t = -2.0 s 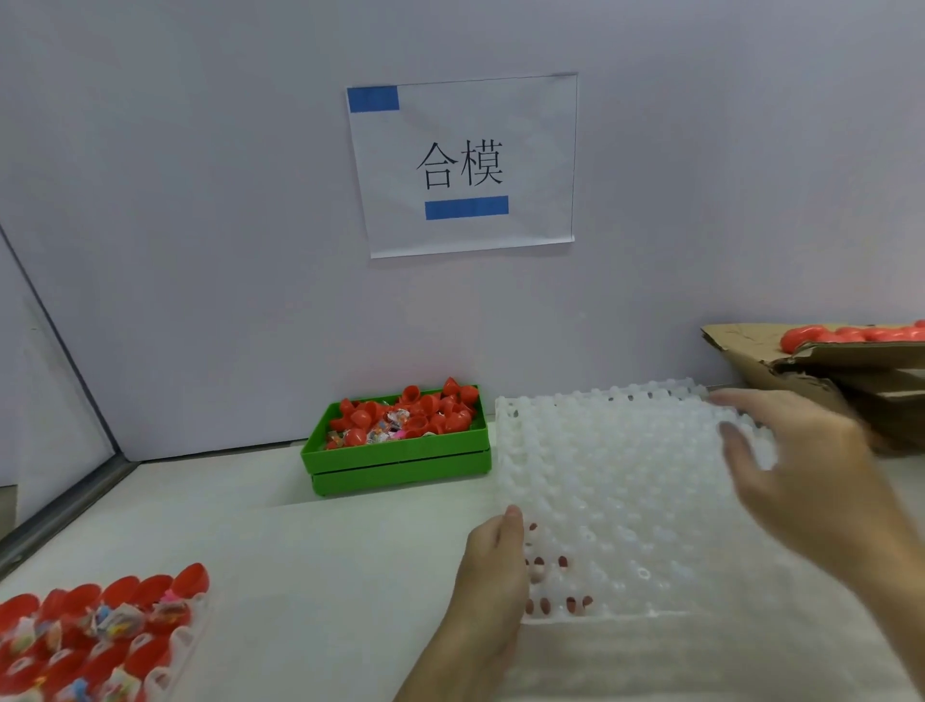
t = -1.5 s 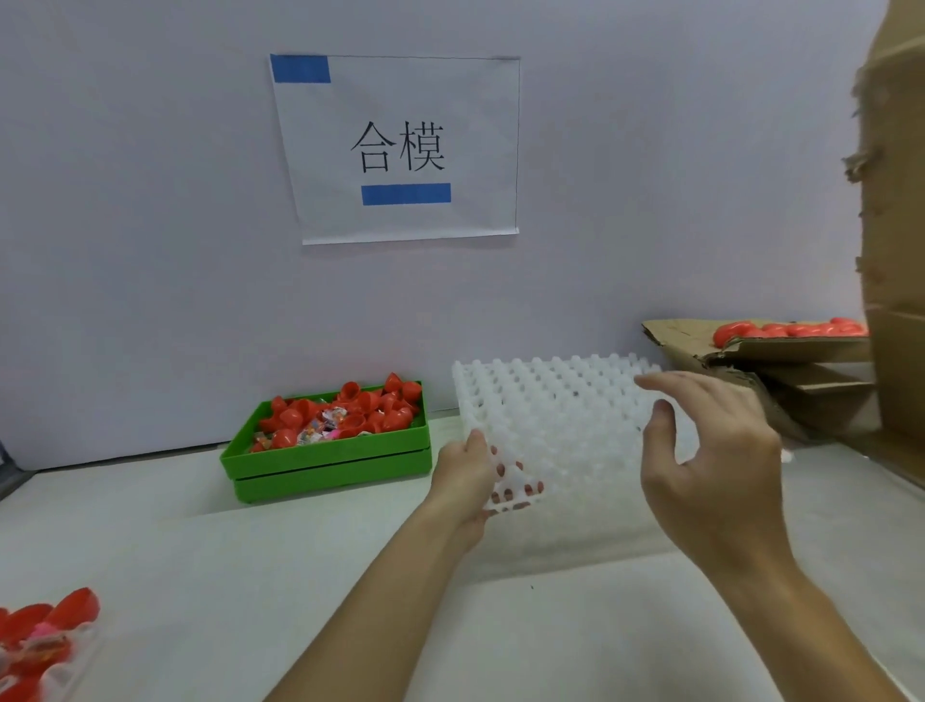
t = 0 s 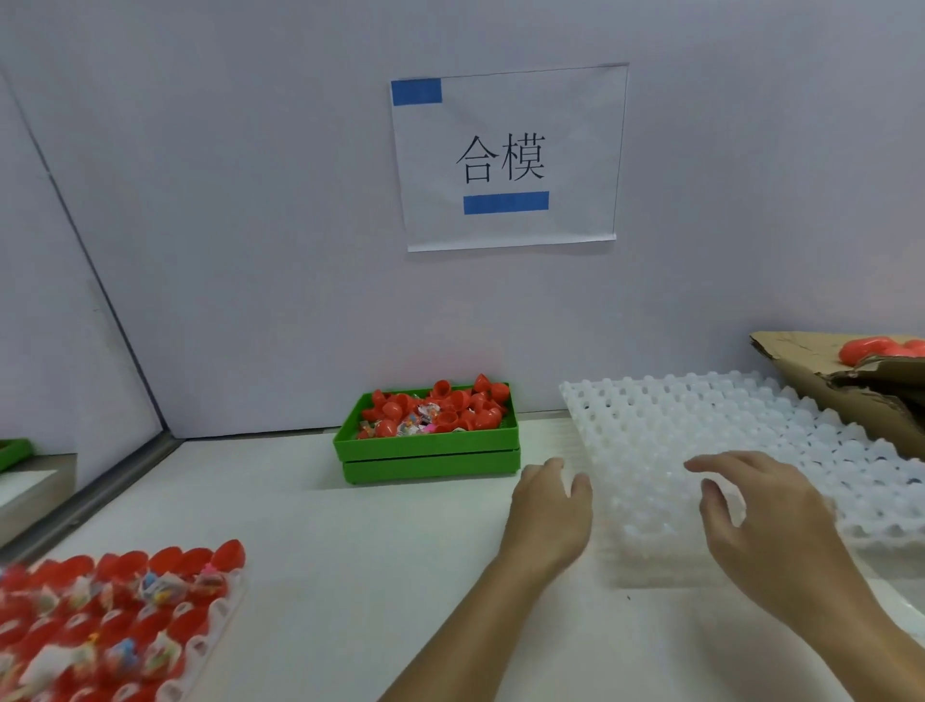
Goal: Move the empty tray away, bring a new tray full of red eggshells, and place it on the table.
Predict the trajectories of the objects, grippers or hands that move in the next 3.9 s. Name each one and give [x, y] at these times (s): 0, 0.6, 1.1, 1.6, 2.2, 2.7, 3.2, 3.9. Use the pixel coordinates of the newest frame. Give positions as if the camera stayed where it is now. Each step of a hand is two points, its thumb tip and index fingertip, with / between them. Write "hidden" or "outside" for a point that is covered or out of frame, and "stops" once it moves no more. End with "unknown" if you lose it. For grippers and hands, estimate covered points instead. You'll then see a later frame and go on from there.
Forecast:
tray full of red eggshells: [94, 637] [94, 637] outside outside [341, 615] [436, 591] [430, 589] [420, 585]
small green toy: hidden hidden outside outside [526, 647] [613, 615] hidden hidden
left hand: [579, 468]/[564, 457] [287, 493]/[292, 509] [222, 502]/[232, 513] [227, 495]/[237, 505] [197, 517]/[189, 529] [263, 544]/[271, 579] unknown
right hand: [705, 497]/[682, 475] [369, 632]/[339, 661] [195, 697]/outside [266, 661]/[236, 675] [514, 583]/[527, 626] [598, 547]/[607, 581] unknown

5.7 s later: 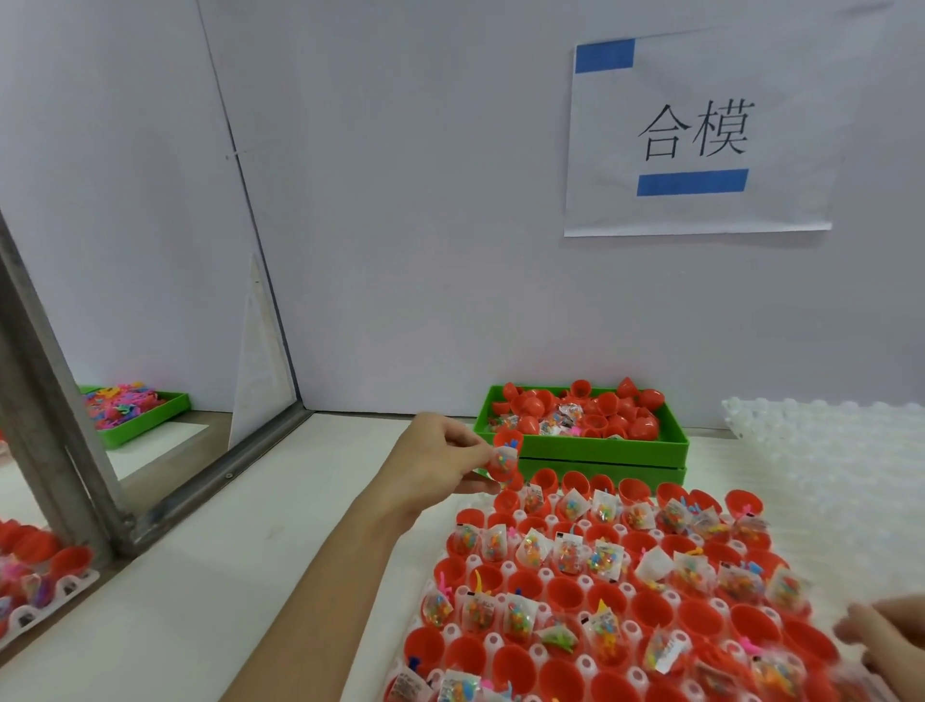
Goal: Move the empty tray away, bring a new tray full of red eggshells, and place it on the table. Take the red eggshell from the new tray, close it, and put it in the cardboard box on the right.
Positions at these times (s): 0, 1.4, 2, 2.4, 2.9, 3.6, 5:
red plastic eggshell: hidden [568, 486] [564, 481] [566, 483] [603, 485] [759, 570] [804, 528]
small green toy: hidden hidden outside [853, 691] outside stops

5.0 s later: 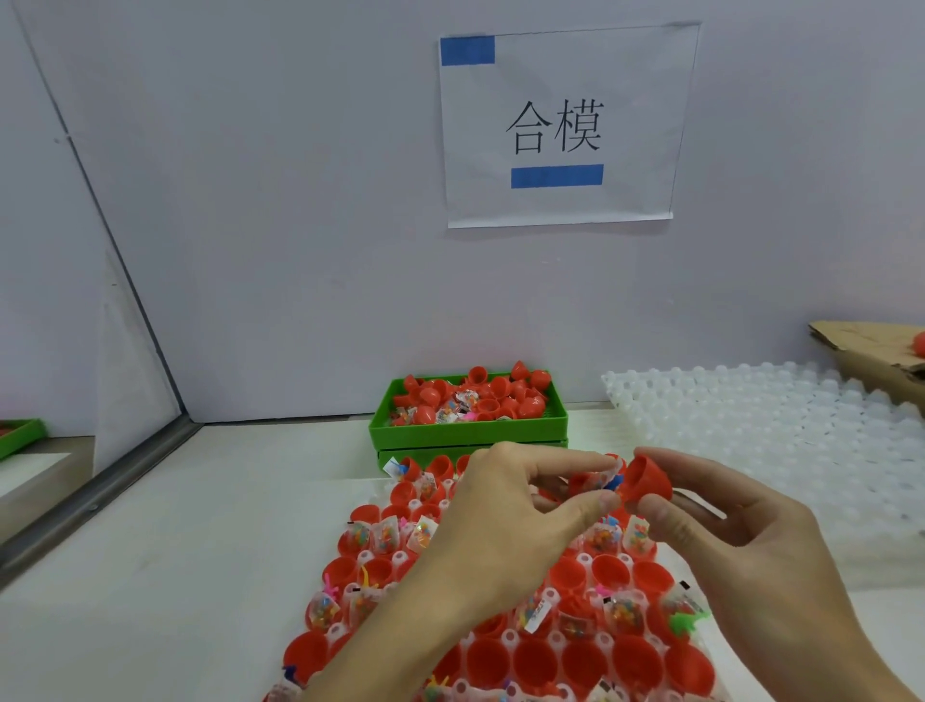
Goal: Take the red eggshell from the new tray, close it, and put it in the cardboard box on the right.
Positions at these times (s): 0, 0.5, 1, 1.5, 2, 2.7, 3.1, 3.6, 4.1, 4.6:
red plastic eggshell: [626, 481] [578, 464] [544, 510] [556, 501] [560, 493] [562, 488] [556, 486] [553, 501] [556, 497] [549, 502]
left hand: [617, 489]/[622, 455] [557, 461]/[576, 445] [545, 537]/[547, 524] [549, 524]/[562, 516] [549, 511]/[552, 485] [534, 510]/[551, 491] [565, 515]/[549, 489] [544, 508]/[551, 487] [562, 528]/[560, 465] [573, 537]/[549, 468]
right hand: [640, 519]/[635, 453] [580, 490]/[573, 439] [559, 535]/[529, 485] [565, 521]/[544, 471] [573, 510]/[559, 454] [572, 506]/[566, 457] [560, 510]/[558, 465] [559, 533]/[533, 471] [564, 529]/[543, 469] [556, 536]/[542, 475]

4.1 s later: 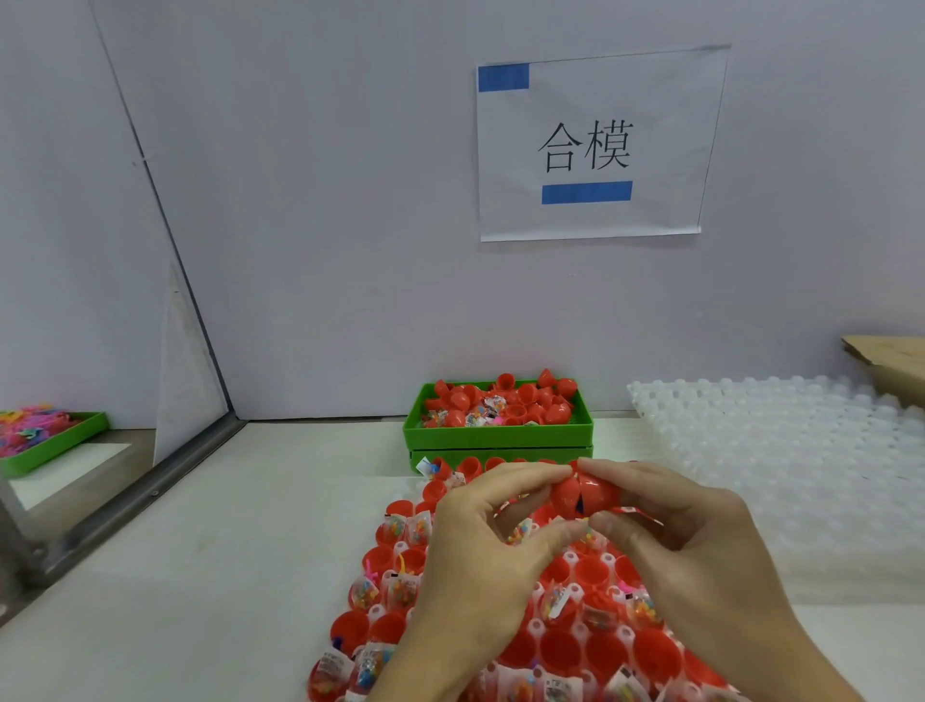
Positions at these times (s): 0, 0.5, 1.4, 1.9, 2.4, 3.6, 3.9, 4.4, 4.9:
left hand: [588, 524]/[586, 465] [598, 530]/[577, 467] [566, 497]/[587, 467] [571, 505]/[583, 467] [565, 501]/[578, 463] [583, 517]/[584, 467] stops

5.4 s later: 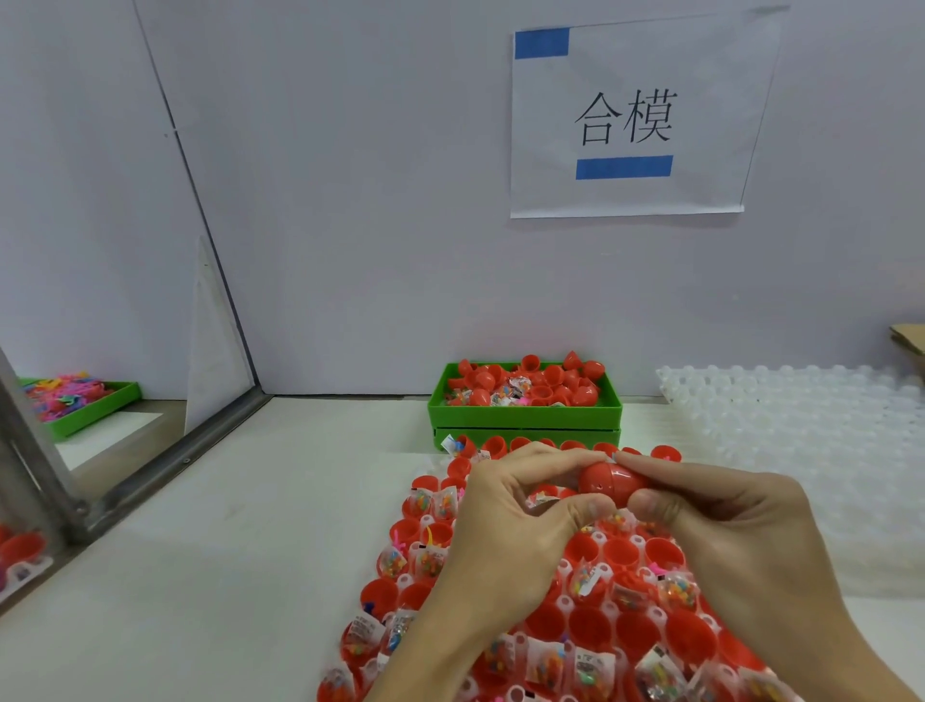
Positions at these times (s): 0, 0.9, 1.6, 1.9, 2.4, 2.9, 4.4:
red plastic eggshell: [611, 483] [611, 486] [606, 497] [592, 487] [609, 497] [622, 478] [609, 495]
left hand: [613, 496]/[620, 450] [622, 506]/[621, 455] [589, 509]/[617, 467] [625, 505]/[617, 470] [627, 515]/[628, 461] [626, 485]/[626, 443] [601, 470]/[625, 492]
right hand: [626, 507]/[622, 457] [616, 506]/[618, 466] [615, 515]/[602, 481] [597, 520]/[578, 456] [597, 514]/[588, 471] [621, 499]/[598, 442] [601, 542]/[583, 461]

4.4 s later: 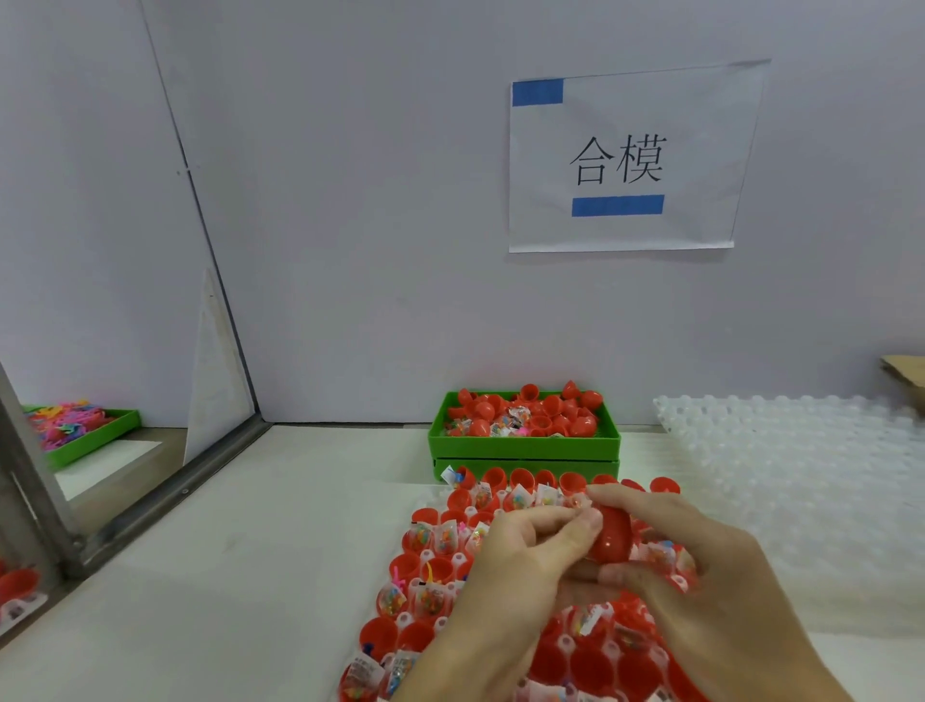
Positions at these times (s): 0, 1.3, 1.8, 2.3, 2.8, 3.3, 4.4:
left hand: [600, 508]/[624, 530] [615, 527]/[618, 515] [613, 549]/[618, 494] [605, 541]/[617, 486] [625, 548]/[624, 485] [587, 548]/[619, 509] [613, 516]/[640, 501]
right hand: [602, 581]/[582, 500] [600, 560]/[588, 492] [627, 537]/[608, 501] [628, 528]/[607, 520] [634, 525]/[607, 518] [599, 539]/[593, 541] [602, 567]/[585, 499]

